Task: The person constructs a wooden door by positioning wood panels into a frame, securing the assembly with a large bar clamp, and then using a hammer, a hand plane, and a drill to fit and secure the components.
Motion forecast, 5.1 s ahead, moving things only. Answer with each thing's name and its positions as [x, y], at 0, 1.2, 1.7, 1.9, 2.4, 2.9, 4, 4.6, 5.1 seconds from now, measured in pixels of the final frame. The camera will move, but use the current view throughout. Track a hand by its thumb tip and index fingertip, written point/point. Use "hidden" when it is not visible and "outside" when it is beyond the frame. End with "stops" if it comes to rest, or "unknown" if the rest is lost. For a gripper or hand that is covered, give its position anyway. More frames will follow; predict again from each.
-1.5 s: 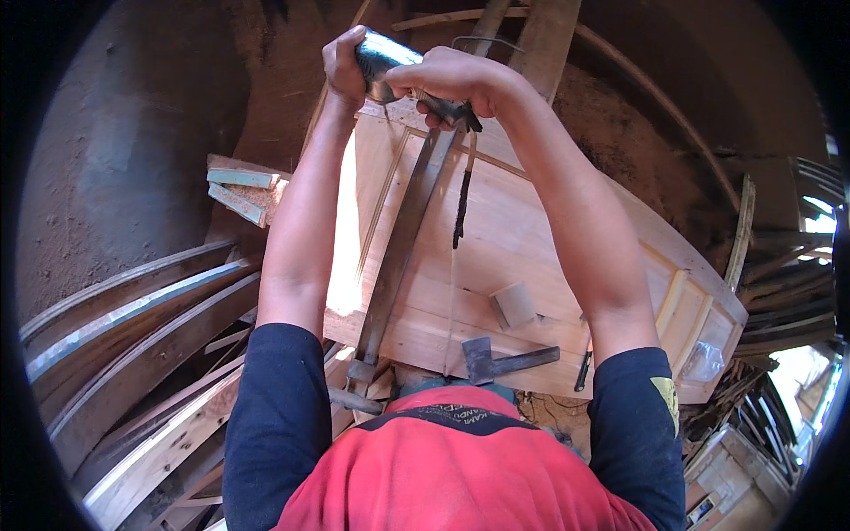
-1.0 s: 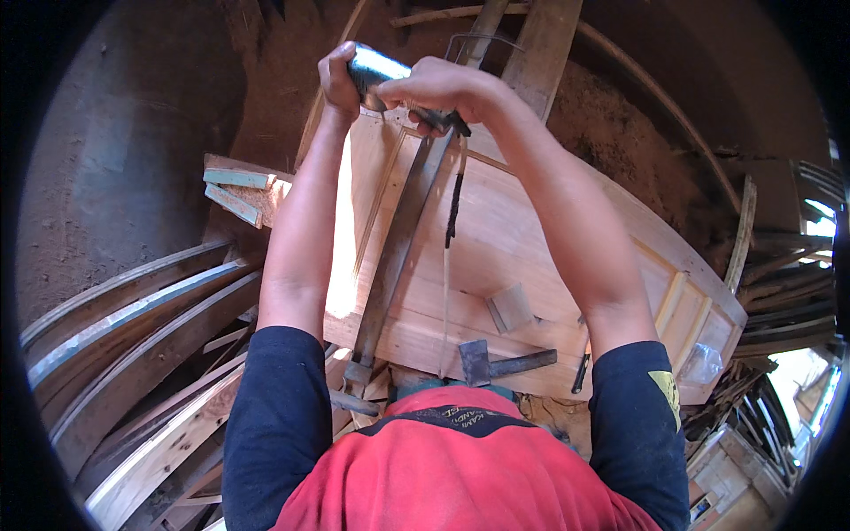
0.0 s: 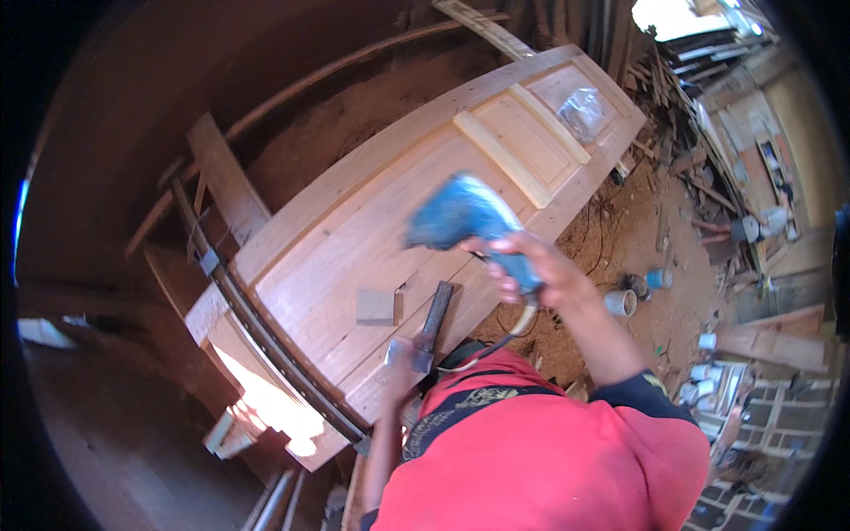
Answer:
blue electric drill: [465, 219] [533, 159] [545, 154] stops
bunch of small wooden pegs: hidden hidden hidden hidden hidden hidden [596, 114] [541, 177] [541, 190]
left hand: [405, 341]/[423, 339] [497, 274]/[462, 275] [501, 270]/[470, 276] [502, 274]/[468, 278] [504, 277]/[465, 279] [508, 271]/[468, 274] [490, 271]/[469, 276] [525, 169]/[535, 169] [531, 173]/[536, 178]
right hand: [499, 242]/[472, 250] [555, 189]/[548, 164] [585, 105]/[584, 105] [577, 134]/[574, 132] [573, 125]/[569, 124] [573, 133]/[568, 128] [603, 118]/[603, 115] [554, 184]/[547, 179] [582, 121]/[579, 121]

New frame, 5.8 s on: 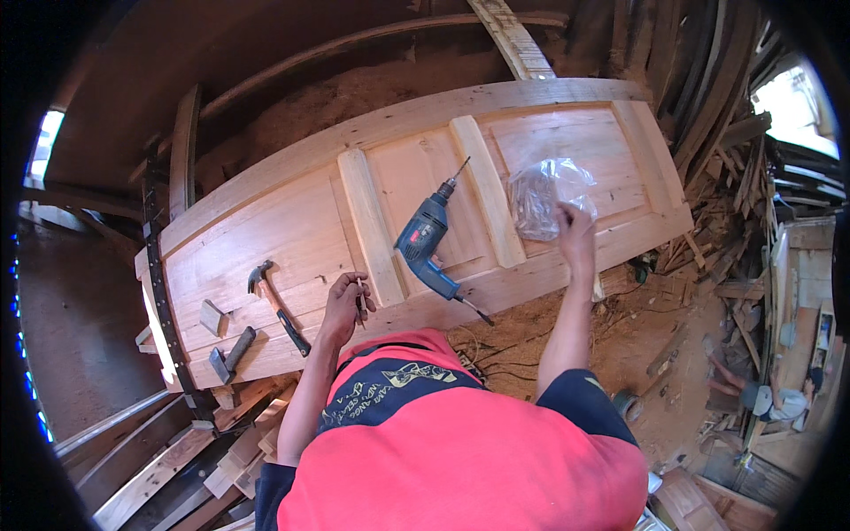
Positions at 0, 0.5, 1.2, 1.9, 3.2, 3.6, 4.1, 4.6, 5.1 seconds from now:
claw hammer with orange and black handle: [276, 304] [276, 304] [289, 289] [177, 331] [149, 363] [155, 371] [161, 358] [171, 345] [171, 354]
bunch of small wooden pegs: [361, 299] [345, 286] [180, 388] [177, 373] [194, 414] [194, 413] [182, 401] [182, 373] [174, 372]
left hand: [360, 285]/[365, 276] [336, 291]/[342, 285] [177, 382]/[179, 382] [175, 369]/[178, 370] [188, 409]/[189, 408] [188, 412]/[187, 409] [181, 397]/[185, 396] [177, 372]/[178, 372] [173, 371]/[172, 371]
right hand: [559, 214]/[558, 206] [353, 299]/[351, 297] [325, 322]/[330, 305] [200, 346]/[205, 341] [163, 372]/[166, 365] [170, 376]/[172, 368] [173, 368]/[176, 361] [189, 354]/[198, 347] [188, 360]/[196, 353]

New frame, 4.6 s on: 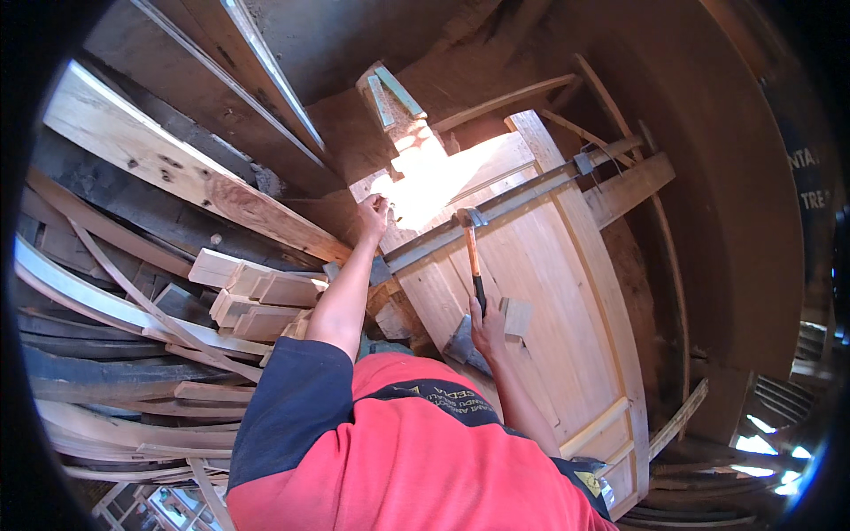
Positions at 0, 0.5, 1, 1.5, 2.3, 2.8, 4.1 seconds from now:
claw hammer with orange and black handle: [473, 255] [457, 251] [444, 204] [486, 238] [435, 201] [464, 214] [518, 251]
bunch of small wooden pegs: [385, 208] [390, 202] [389, 205] [374, 208] [354, 273] [361, 278] [410, 237]
left hand: [385, 199]/[383, 197] [393, 203]/[390, 196] [393, 207]/[391, 201] [379, 205]/[374, 199] [347, 250]/[346, 258] [360, 276]/[359, 263] [410, 226]/[414, 221]
right hand: [472, 299]/[478, 304] [463, 296]/[468, 299] [441, 256]/[448, 256] [444, 254]/[451, 250] [437, 252]/[448, 248] [439, 252]/[448, 250] [508, 294]/[504, 303]

